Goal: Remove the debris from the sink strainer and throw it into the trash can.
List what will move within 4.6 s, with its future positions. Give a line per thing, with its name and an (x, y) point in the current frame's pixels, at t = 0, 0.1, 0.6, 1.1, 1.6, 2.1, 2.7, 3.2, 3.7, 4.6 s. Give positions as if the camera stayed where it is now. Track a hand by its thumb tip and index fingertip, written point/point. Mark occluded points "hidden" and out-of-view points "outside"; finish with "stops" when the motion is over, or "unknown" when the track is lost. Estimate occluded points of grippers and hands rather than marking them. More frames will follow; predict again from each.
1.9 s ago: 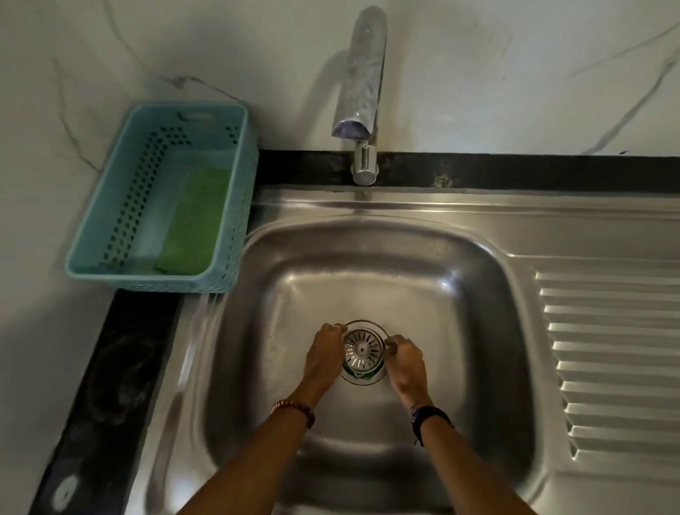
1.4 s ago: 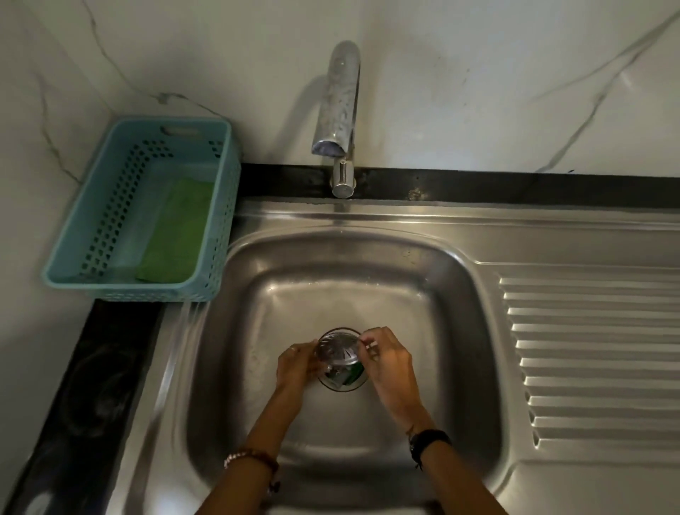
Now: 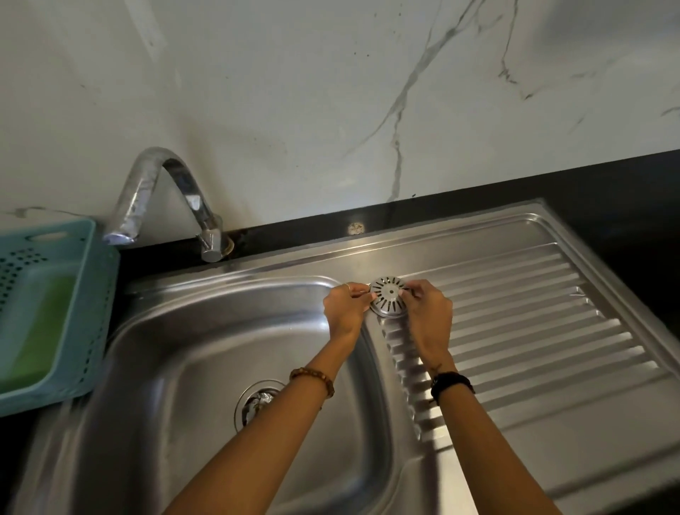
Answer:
green wrapper strip: hidden hidden hidden (253, 414) (231, 426) outside outside outside hidden hidden
white and green wrapper piece: hidden hidden (267, 421) (274, 406) (260, 402) outside outside hidden hidden hidden
left hand: (373, 293)/(366, 287) (367, 295)/(361, 289) (239, 426)/(239, 417) (246, 428)/(248, 422) (220, 431)/(217, 422) outside outside outside outside (186, 453)/(193, 451)
right hand: (406, 289)/(407, 283) (406, 285)/(407, 281) (273, 401)/(269, 402) (280, 408)/(282, 405) (262, 411)/(267, 404) outside outside outside outside (231, 428)/(227, 447)

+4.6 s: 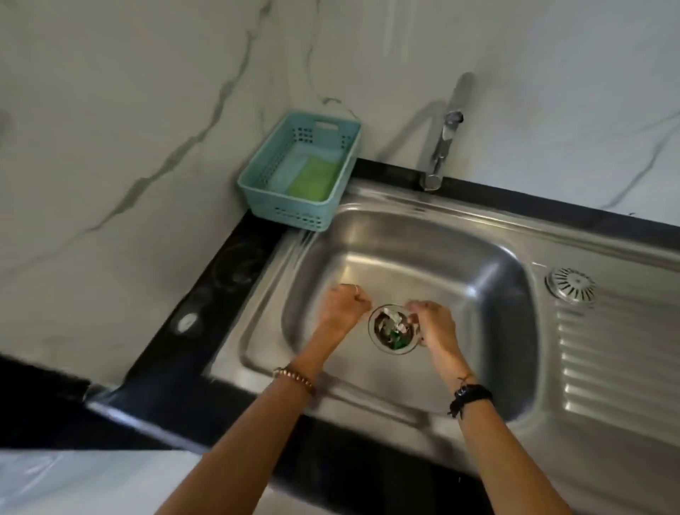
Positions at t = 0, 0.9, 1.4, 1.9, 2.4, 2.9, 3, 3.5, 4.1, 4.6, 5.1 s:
silver foil wrapper: (396, 320) (400, 319) (414, 291) (199, 386) outside outside hidden hidden hidden hidden hidden
left hand: (369, 303)/(369, 307) (382, 310)/(380, 314) (385, 296)/(391, 291) (169, 405)/(162, 403) outside outside outside outside (373, 315)/(376, 326) (389, 332)/(390, 328) (378, 319)/(378, 320)
right hand: (408, 304)/(404, 313) (408, 311)/(407, 316) (423, 286)/(424, 295) (213, 374)/(203, 393) outside outside outside outside (410, 293)/(401, 306) (414, 315)/(412, 322) (413, 317)/(413, 321)

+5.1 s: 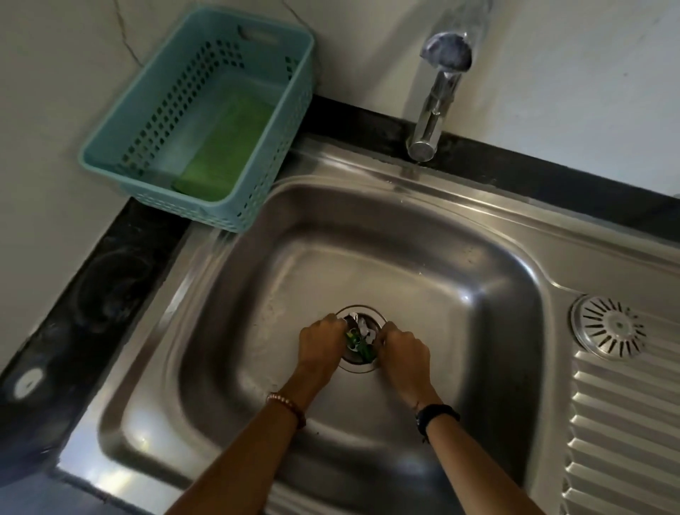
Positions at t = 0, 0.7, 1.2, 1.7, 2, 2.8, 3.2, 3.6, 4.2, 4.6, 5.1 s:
small green wrapper scrap: (354, 336) (307, 315) outside outside outside hidden hidden hidden hidden hidden hidden
white and pink wrapper scrap: (368, 331) (339, 303) outside outside hidden hidden hidden hidden hidden hidden hidden
green and white wrapper scraps: hidden (366, 351) (366, 351) (366, 351) (366, 351) (366, 351) (366, 351) (366, 351) (351, 333) (338, 318) outside
left hand: (339, 329)/(340, 327) (296, 318)/(308, 321) outside outside outside outside (247, 485)/(252, 504) (358, 348)/(351, 338) (363, 346)/(360, 340) (321, 323)/(329, 329) outside
right hand: (383, 328)/(384, 330) (334, 308)/(327, 317) outside outside outside outside (244, 430)/(220, 453) (382, 322)/(378, 327) (386, 374)/(382, 357) (349, 311)/(346, 314) outside

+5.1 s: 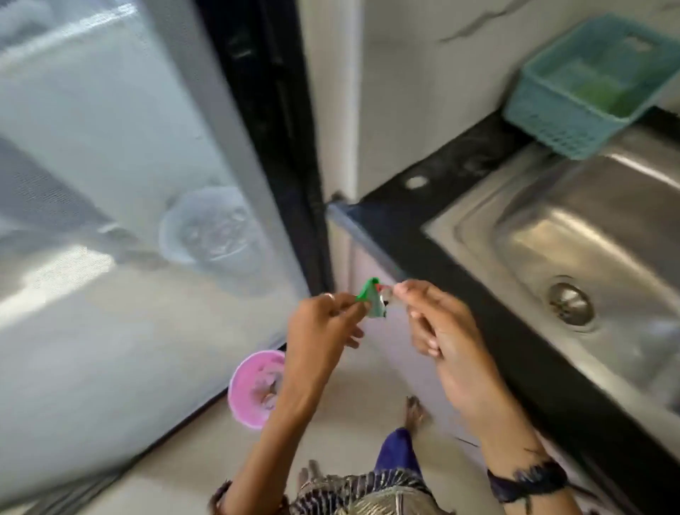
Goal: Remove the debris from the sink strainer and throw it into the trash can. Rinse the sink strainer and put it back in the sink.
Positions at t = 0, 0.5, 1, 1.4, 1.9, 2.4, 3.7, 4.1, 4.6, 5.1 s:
round metal sink strainer: outside outside outside outside outside outside (675, 226) (636, 245) (644, 231) (640, 227)
green and white wrapper scraps: (374, 296) (240, 389) (264, 391) hidden hidden hidden hidden hidden hidden hidden
left hand: (367, 304)/(375, 314) (235, 402)/(235, 402) (253, 401)/(256, 394) (247, 343)/(243, 359) (622, 301)/(633, 344) outside (670, 207)/(677, 209) (620, 228)/(621, 235) (630, 224)/(627, 223) (626, 213)/(626, 217)
right hand: (398, 289)/(396, 294) (253, 379)/(249, 378) (270, 382)/(265, 386) (268, 330)/(268, 344) (667, 293)/(672, 323) outside outside (669, 233)/(671, 231) (669, 232)/outside (672, 233)/(666, 229)

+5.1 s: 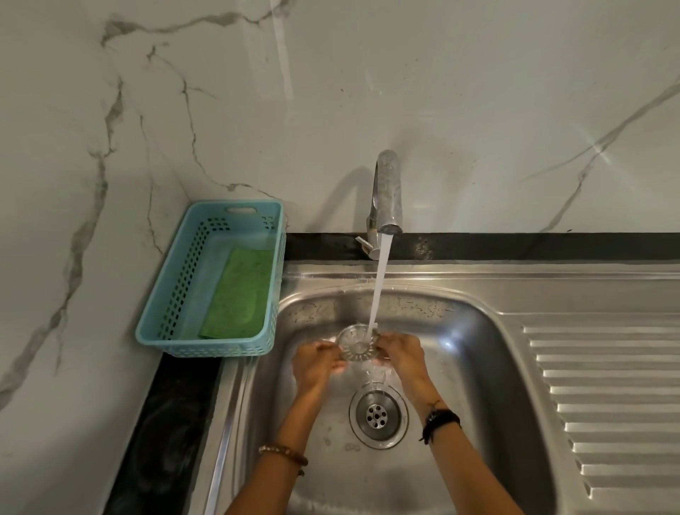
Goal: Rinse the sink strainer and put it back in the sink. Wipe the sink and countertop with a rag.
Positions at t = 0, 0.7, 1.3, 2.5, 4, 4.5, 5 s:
round metal sink strainer: (358, 343) (365, 340) (368, 340) (391, 384) (379, 414) stops
left hand: (339, 349)/(342, 350) (339, 339)/(347, 348) (358, 347)/(358, 342) (360, 388)/(364, 370) (359, 413)/(354, 399) (363, 402)/(362, 404) (369, 406)/(364, 386)
right hand: (376, 340)/(370, 340) (382, 333)/(380, 328) (395, 333)/(377, 322) (402, 374)/(398, 370) (401, 405)/(396, 392) (387, 395)/(393, 400) (375, 406)/(369, 388)

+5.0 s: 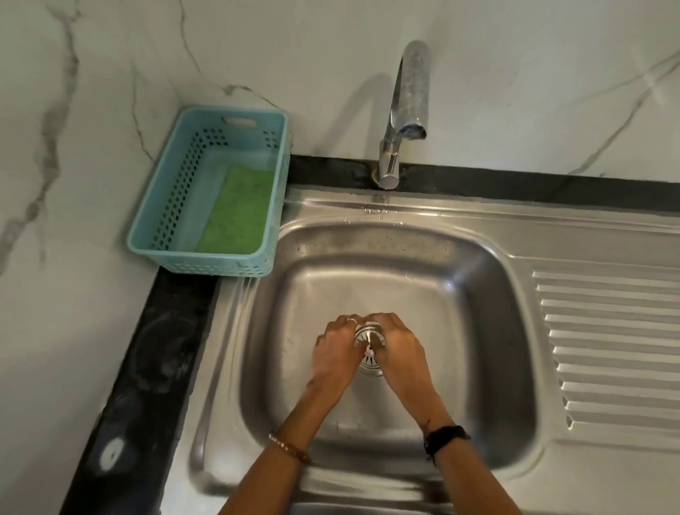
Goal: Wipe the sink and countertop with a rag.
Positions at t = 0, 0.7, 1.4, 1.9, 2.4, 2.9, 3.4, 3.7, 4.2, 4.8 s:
green rag: (237, 210) (243, 223) (237, 130) (339, 197) (300, 263) (331, 215) (373, 219) (350, 217) (424, 237) (347, 225)
left hand: (365, 334)/(362, 316) (209, 226)/(206, 221) (241, 229)/(208, 193) (255, 220)/(248, 235) (258, 231)/(251, 243) (262, 247)/(251, 240) (333, 260)/(318, 211) (302, 250)/(293, 204) (304, 259)/(293, 204) (312, 260)/(295, 208)
right hand: (371, 335)/(366, 318) (199, 181)/(216, 185) (275, 101)/(270, 113) (338, 191)/(345, 159) (255, 268)/(252, 241) (330, 231)/(320, 195) (362, 230)/(363, 199) (305, 252)/(307, 198) (411, 247)/(413, 208) (330, 233)/(319, 195)

